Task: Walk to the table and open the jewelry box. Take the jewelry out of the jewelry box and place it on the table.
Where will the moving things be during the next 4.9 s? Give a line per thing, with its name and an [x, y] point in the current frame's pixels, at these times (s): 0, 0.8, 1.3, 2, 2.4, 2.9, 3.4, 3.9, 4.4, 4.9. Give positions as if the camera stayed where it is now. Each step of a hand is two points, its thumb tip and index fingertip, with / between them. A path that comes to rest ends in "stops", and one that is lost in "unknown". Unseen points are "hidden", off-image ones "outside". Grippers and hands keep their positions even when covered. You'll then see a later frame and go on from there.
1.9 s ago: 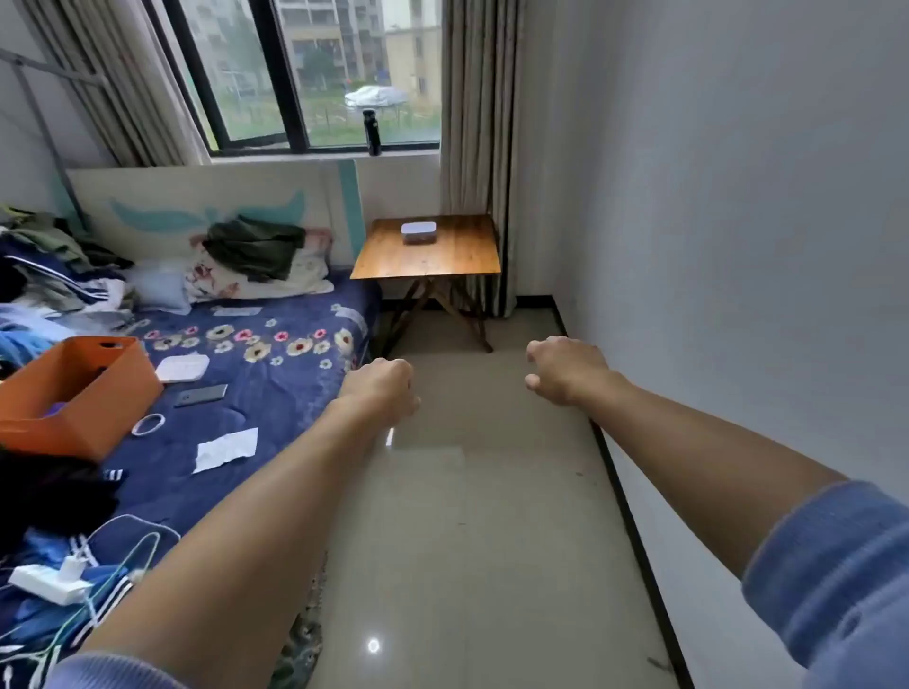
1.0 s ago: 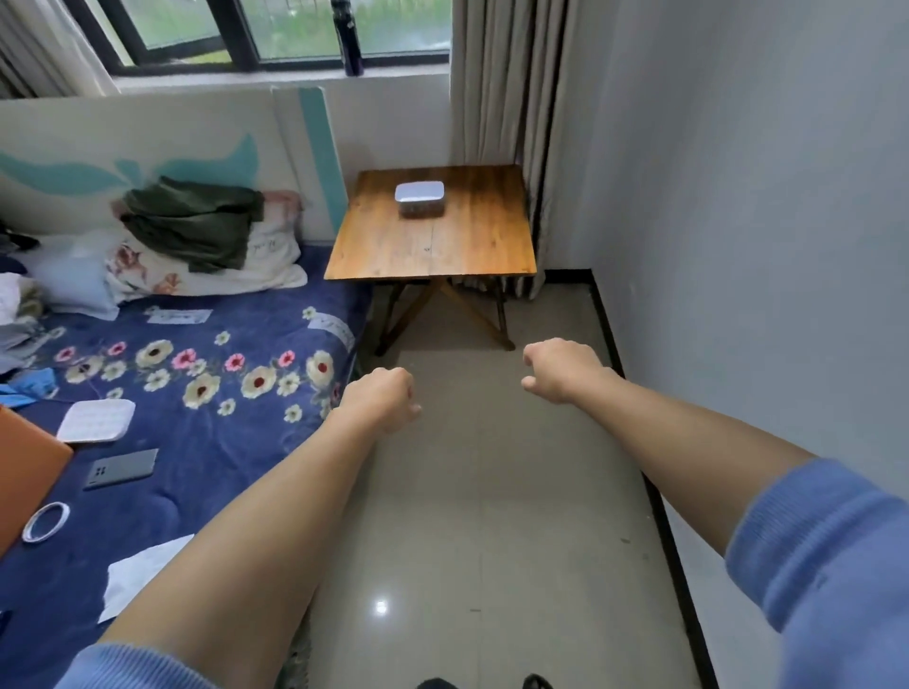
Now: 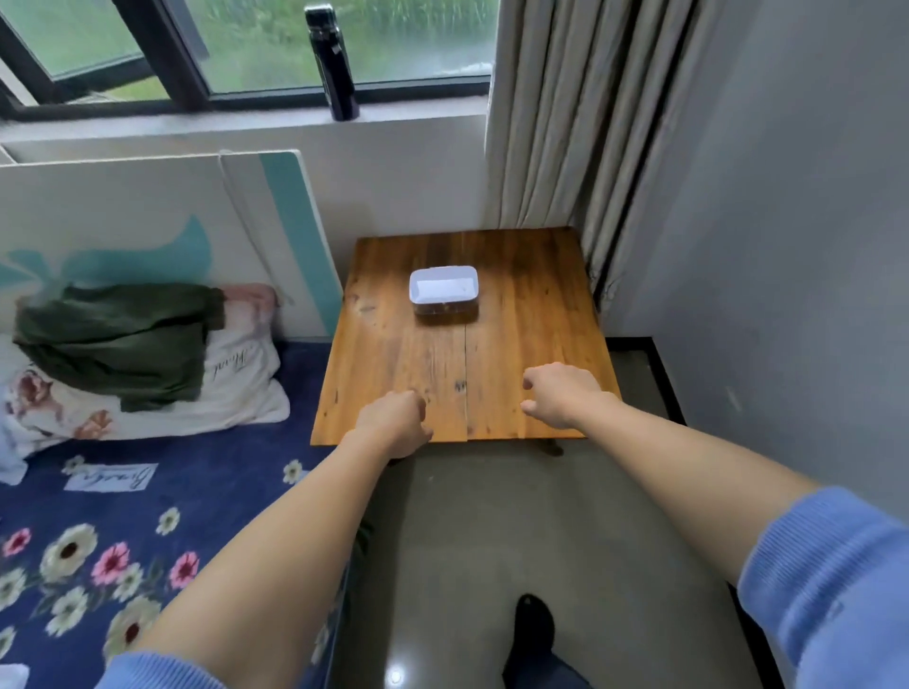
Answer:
clear jewelry box with white hinged lid: [445, 290] [445, 290] [445, 290] [441, 283] [443, 269] stops
gold necklace with red pendant: hidden hidden hidden hidden [423, 290] [423, 290] [423, 290] [422, 283] [422, 275] [454, 284]
left hand: [431, 426]/[422, 415] [410, 308]/[404, 308] [410, 299]/[407, 301] [398, 274]/[411, 291] [410, 291]/[413, 295] [409, 291]/[412, 292] [409, 294]/[409, 300] [377, 308]/[377, 300] [378, 301]/[380, 300] [440, 292]/[445, 287]
right hand: [520, 398]/[526, 386] [471, 302]/[479, 299] [467, 300]/[469, 276] [457, 289]/[457, 275] [463, 233]/[466, 240] [470, 255]/[472, 260] [439, 254]/[439, 258] [415, 289]/[421, 286] [432, 271]/[428, 276] [462, 284]/[460, 287]

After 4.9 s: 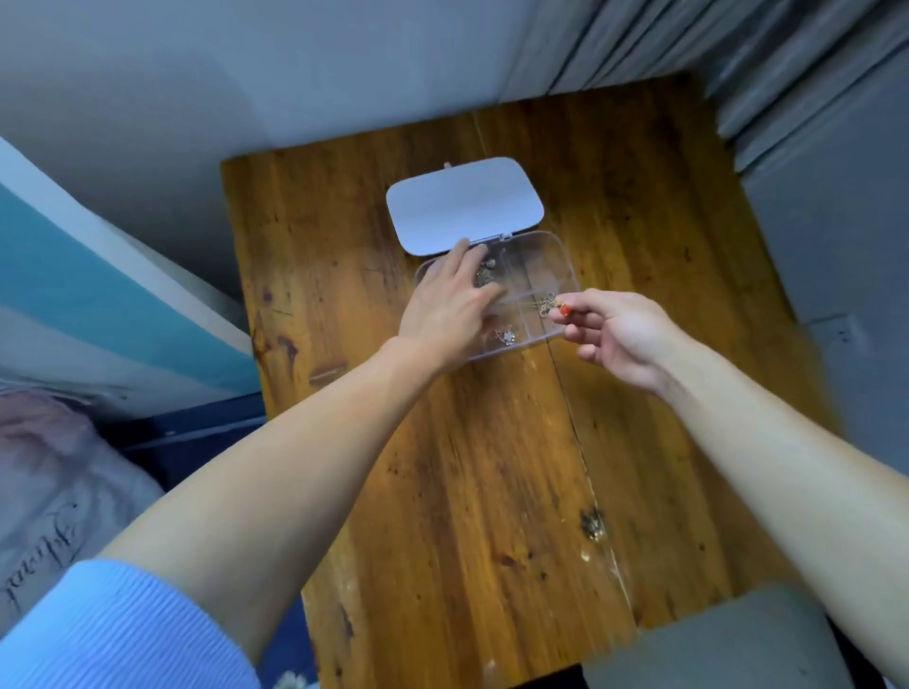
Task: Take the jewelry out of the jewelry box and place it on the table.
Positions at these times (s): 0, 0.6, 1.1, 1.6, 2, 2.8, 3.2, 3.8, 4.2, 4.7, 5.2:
gold necklace with red pendant: [540, 303] [560, 299] [436, 440] [372, 525] [362, 523] [380, 535] stops
thin silver necklace with small blue pendant: [461, 337] [461, 337] [461, 337] [461, 337] [461, 337] [461, 337] [460, 341] [469, 326] [497, 299] [527, 269] [513, 241]
left hand: [496, 315]/[496, 291] [484, 259]/[497, 304] [364, 371]/[374, 375] [358, 426]/[362, 428] [362, 402]/[353, 398] [416, 277]/[409, 308] [417, 278]/[411, 306] [416, 279]/[412, 306] [428, 278]/[424, 276] [490, 292]/[486, 296] [436, 256]/[452, 273]
right hand: [561, 302]/[553, 308] [610, 320]/[606, 315] [496, 492]/[495, 494] [388, 605]/[394, 623] [411, 578]/[426, 587] [450, 333]/[460, 318] [458, 329]/[463, 325] [484, 293]/[480, 300] [532, 239]/[524, 233] [571, 222]/[575, 218] [594, 217]/[600, 208]

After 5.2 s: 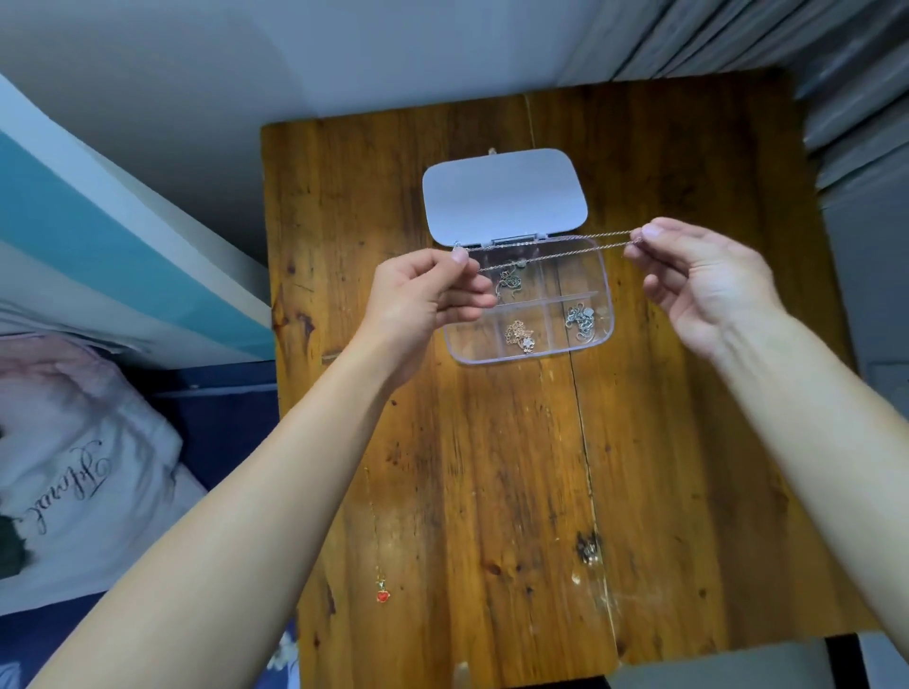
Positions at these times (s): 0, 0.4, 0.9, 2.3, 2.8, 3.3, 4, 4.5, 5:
thin silver necklace with small blue pendant: [547, 247] [468, 355] [424, 492] [424, 508] stops
rose-gold necklace with flower pendant: [521, 335] [521, 335] [521, 335] [521, 335] [525, 332] [626, 327] [618, 315] [514, 451] [482, 504]
left hand: [463, 254]/[476, 274] [386, 310]/[392, 311] [399, 409]/[392, 413] [445, 317]/[441, 345] [444, 315]/[435, 316] [573, 332]/[583, 306] [542, 269]/[538, 305] [430, 392]/[432, 388] [462, 398]/[466, 403]
right hand: [640, 231]/[649, 221] [549, 403]/[552, 388] [444, 580]/[457, 604] [508, 341]/[542, 310] [557, 324]/[558, 330] [662, 322]/[663, 327] [678, 337]/[682, 344] [591, 506]/[586, 504] [493, 592]/[501, 600]

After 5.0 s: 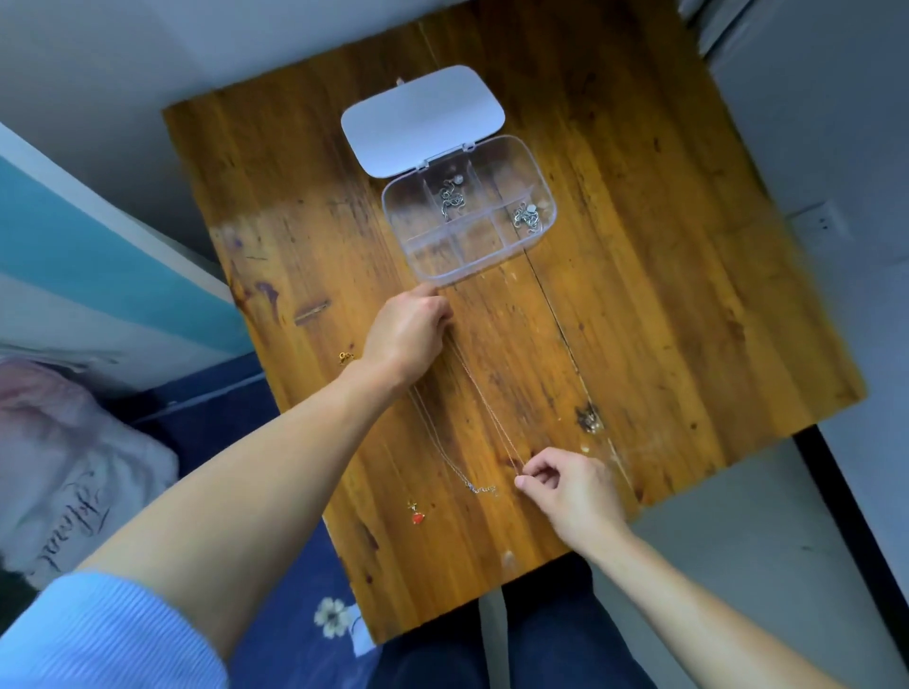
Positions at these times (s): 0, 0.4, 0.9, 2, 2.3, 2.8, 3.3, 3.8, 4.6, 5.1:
silver necklace with round pendant and extender chain: [527, 216] [527, 216] [527, 216] [553, 209] [588, 199] [613, 163] [547, 332] [522, 387] stops
left hand: [437, 317]/[443, 322] [442, 296]/[427, 298] [413, 251]/[404, 255] [427, 241]/[413, 241] [564, 216]/[555, 189] [567, 152]/[566, 189] [475, 293]/[471, 313] [485, 301]/[474, 308] [415, 251]/[407, 259] [414, 252]/[410, 264]
right hand: [515, 479]/[524, 483] [527, 449]/[540, 440] [530, 191]/[532, 190] [579, 196]/[581, 189] [628, 177]/[626, 177] [675, 146]/[658, 155] [627, 366]/[625, 363] [548, 455]/[564, 461] [471, 172]/[469, 177] [474, 172]/[475, 173]

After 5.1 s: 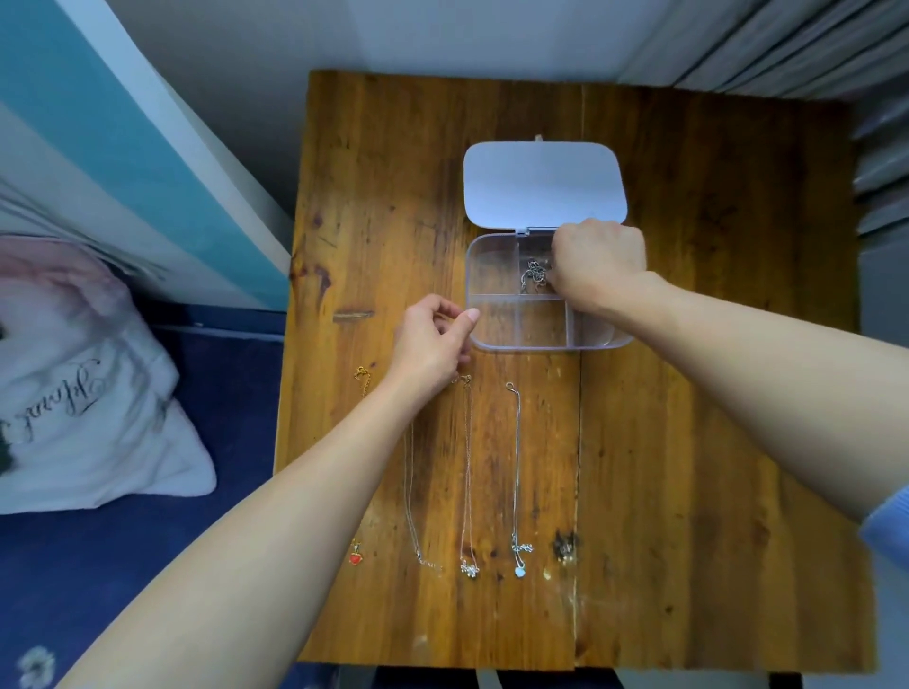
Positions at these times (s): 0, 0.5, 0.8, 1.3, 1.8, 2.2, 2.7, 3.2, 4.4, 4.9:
silver necklace with round pendant: [535, 274] [583, 292] [630, 303] [663, 312] [656, 371] [601, 479] [583, 488] [579, 490] [578, 427] [555, 225]
left hand: [473, 308]/[464, 318] [493, 283]/[484, 277] [584, 312]/[605, 278] [610, 266]/[606, 312] [572, 341]/[566, 349] [568, 404]/[572, 410] [567, 392]/[569, 396] [542, 337]/[529, 345] [474, 306]/[467, 314] [473, 309]/[465, 314]
right hand: [568, 256]/[569, 256] [630, 287]/[632, 301] [674, 315]/[667, 311] [718, 345]/[712, 336] [744, 413]/[738, 401] [615, 559]/[619, 561] [591, 574]/[596, 595] [633, 479]/[644, 494] [592, 351]/[586, 359] [607, 152]/[605, 137]

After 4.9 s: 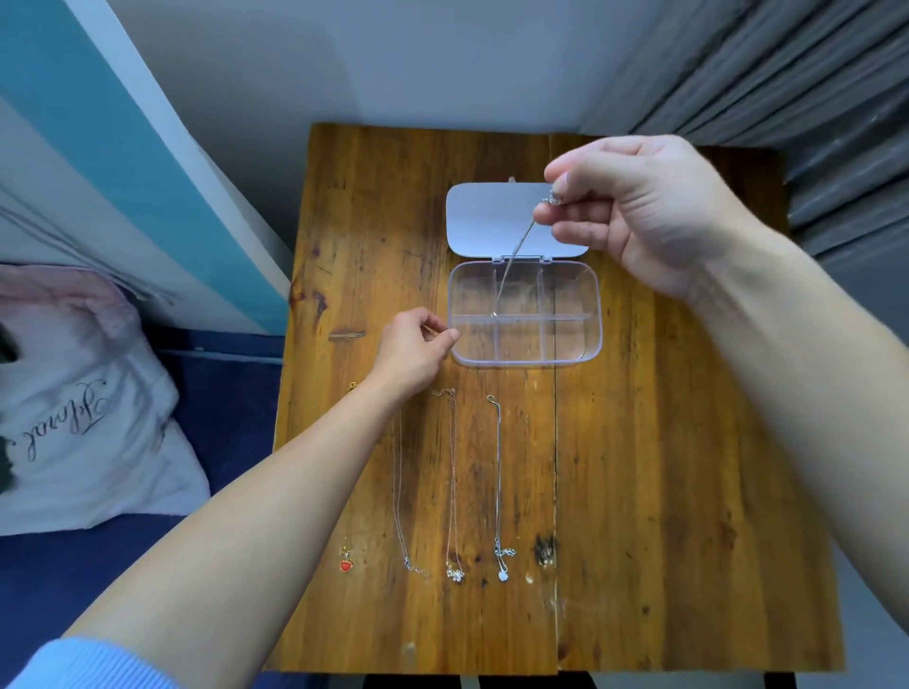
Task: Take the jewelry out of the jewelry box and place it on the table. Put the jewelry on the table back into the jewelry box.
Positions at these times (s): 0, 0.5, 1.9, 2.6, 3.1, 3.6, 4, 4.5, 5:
gold necklace with red pendant: [347, 551] [347, 551] [354, 473] [459, 317] [485, 343] [475, 344] [468, 343] stops
thin silver necklace with small blue pendant: [398, 486] [398, 486] [398, 486] [398, 486] [398, 486] [398, 486] [398, 486] [406, 483] [523, 395]
silver necklace with round pendant: [517, 251] [480, 262] [474, 299] stops
left hand: [456, 327]/[449, 332] [458, 328]/[448, 336] [375, 460]/[359, 470] [470, 264]/[474, 261] [489, 320]/[495, 322] [467, 329]/[479, 324] [364, 353]/[365, 348] [330, 379]/[329, 377] [407, 336]/[404, 344]
right hand: [554, 194]/[550, 183] [496, 218]/[492, 210] [435, 463]/[438, 422] [464, 456]/[463, 424] [510, 441]/[510, 413] [509, 443]/[509, 416] [407, 474]/[433, 463] [419, 469]/[424, 470] [512, 368]/[509, 356]

